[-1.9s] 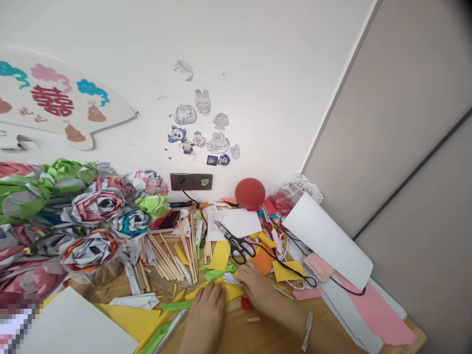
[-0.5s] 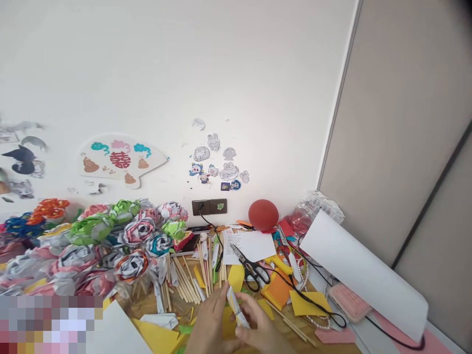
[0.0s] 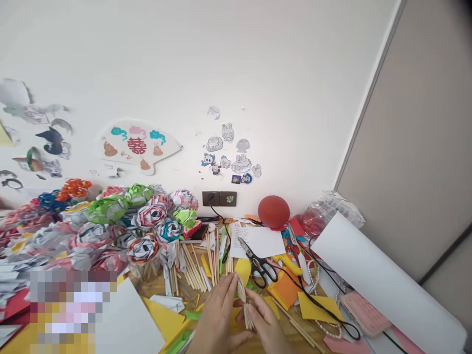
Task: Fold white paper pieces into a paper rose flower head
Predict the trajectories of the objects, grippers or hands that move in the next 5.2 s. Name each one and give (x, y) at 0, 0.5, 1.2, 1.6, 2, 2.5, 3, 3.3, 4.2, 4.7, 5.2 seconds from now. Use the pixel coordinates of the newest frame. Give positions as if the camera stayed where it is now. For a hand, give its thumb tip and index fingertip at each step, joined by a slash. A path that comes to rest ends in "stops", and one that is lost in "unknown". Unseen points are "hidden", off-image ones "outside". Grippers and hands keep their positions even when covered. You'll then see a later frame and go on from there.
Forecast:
white folded paper flower bundle: (244, 303) (248, 304) (244, 302) (242, 305) (247, 313) (245, 311) (245, 310) (246, 312) (247, 305) (243, 311) (246, 312)
left hand: (244, 326)/(237, 275) (248, 334)/(239, 274) (236, 307)/(245, 297) (237, 301)/(245, 308) (242, 310)/(248, 315) (244, 310)/(246, 311) (237, 311)/(240, 319) (239, 312)/(242, 317) (235, 306)/(235, 316) (239, 309)/(238, 321) (239, 310)/(238, 324)
right hand: (248, 302)/(238, 288) (251, 298)/(244, 284) (245, 308)/(242, 282) (260, 331)/(243, 289) (259, 327)/(244, 281) (252, 313)/(246, 313) (252, 311)/(246, 315) (251, 308)/(248, 318) (256, 301)/(251, 306) (250, 312)/(245, 313) (250, 307)/(247, 319)

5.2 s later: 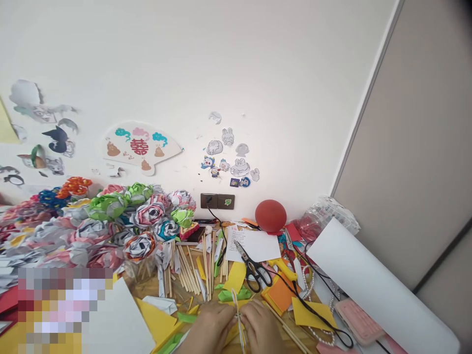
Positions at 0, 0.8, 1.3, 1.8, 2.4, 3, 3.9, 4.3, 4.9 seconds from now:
white folded paper flower bundle: (238, 317) (237, 305) (237, 306) (237, 299) (238, 304) (241, 308) (236, 306) stops
left hand: (232, 315)/(230, 329) (231, 291)/(231, 303) (230, 289)/(230, 307) (238, 301)/(237, 304) (235, 307)/(235, 303) (236, 316)/(242, 307) (235, 304)/(237, 297) (232, 305)/(235, 298) (235, 302)/(229, 303)
right hand: (243, 312)/(240, 325) (248, 297)/(240, 300) (250, 296)/(243, 307) (246, 301)/(235, 307) (251, 307)/(248, 294) (246, 310)/(242, 305) (239, 318)/(233, 310) unknown

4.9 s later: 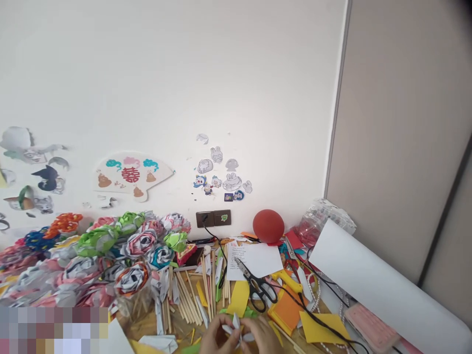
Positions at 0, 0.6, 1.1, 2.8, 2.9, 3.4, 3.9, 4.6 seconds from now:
white folded paper flower bundle: (238, 330) (243, 329) (243, 345) (243, 344) (244, 343) (244, 345) (246, 347) (248, 353)
left hand: (240, 326)/(234, 328) (242, 332)/(241, 337) (244, 330)/(240, 343) unknown
right hand: (244, 339)/(238, 324) (249, 336)/(246, 335) (250, 336)/(248, 338) (245, 347)/(251, 346) (244, 346)/(251, 346) (247, 346)/(250, 351) (253, 342)/(250, 342) (252, 340)/(252, 342)

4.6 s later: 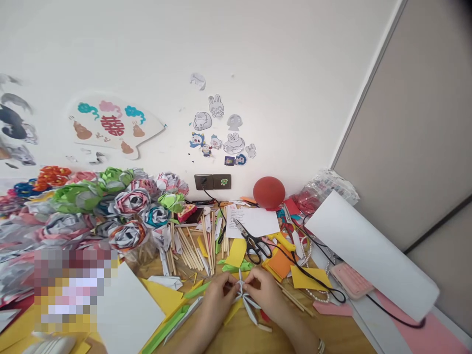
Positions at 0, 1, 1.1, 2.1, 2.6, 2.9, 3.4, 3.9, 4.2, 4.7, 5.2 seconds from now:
white folded paper flower bundle: (242, 295) (242, 294) (241, 295) (239, 296) (237, 285) (242, 277) (248, 285) (240, 286) stops
left hand: (238, 284)/(238, 290) (234, 287)/(240, 274) (234, 281)/(239, 270) (235, 281)/(236, 281) (232, 272)/(229, 274) (232, 272)/(230, 276) (234, 279)/(234, 270) (232, 275)/(236, 274) (234, 277)/(241, 272) (238, 282)/(239, 278) (238, 285)/(238, 283)
right hand: (246, 285)/(246, 287) (250, 287)/(239, 288) (247, 289)/(236, 291) (245, 294)/(236, 299) (252, 281)/(244, 273) (251, 271)/(253, 259) (253, 274)/(253, 265) (252, 282)/(245, 272) (247, 286)/(241, 275) (246, 285)/(242, 280) (247, 287)/(244, 285)

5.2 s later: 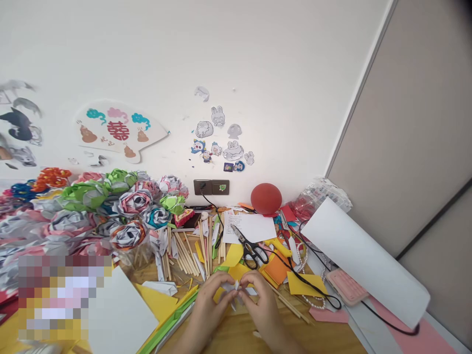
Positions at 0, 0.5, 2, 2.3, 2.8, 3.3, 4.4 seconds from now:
white folded paper flower bundle: (237, 291) (237, 294) (239, 313) (241, 315) (234, 322) (235, 320) (232, 315)
left hand: (235, 289)/(235, 287) (237, 291)/(233, 294) (232, 303)/(236, 307) (233, 306)/(236, 313) (234, 294)/(233, 296) (230, 296)/(230, 295) (227, 293)/(229, 295)
right hand: (243, 292)/(241, 289) (244, 296)/(240, 291) (244, 300)/(240, 303) (246, 304)/(240, 303) (242, 308)/(228, 312) (237, 310)/(226, 315) (233, 317)/(227, 319)

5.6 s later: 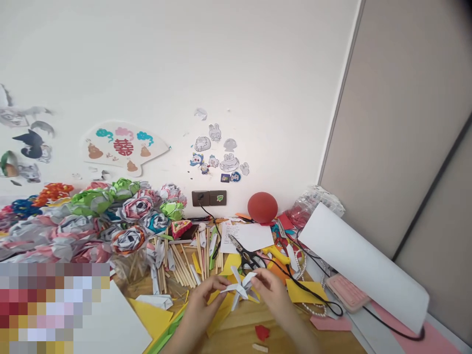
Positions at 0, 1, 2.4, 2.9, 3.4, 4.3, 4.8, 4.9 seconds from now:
white folded paper flower bundle: (240, 288) (238, 305) (237, 302) (236, 303) (237, 303) (237, 302) (234, 321) (234, 322)
left hand: (228, 289)/(225, 294) (239, 299)/(237, 297) (233, 295)/(233, 296) (235, 296)/(235, 294) (236, 297)/(235, 297) (236, 297)/(235, 297) (232, 311)/(230, 308) (233, 310)/(229, 308)
right hand: (250, 277)/(248, 279) (240, 298)/(240, 291) (242, 295)/(241, 291) (242, 296)/(242, 293) (242, 295)/(241, 296) (243, 298)/(241, 295) (238, 309)/(239, 302) (238, 310)/(239, 302)

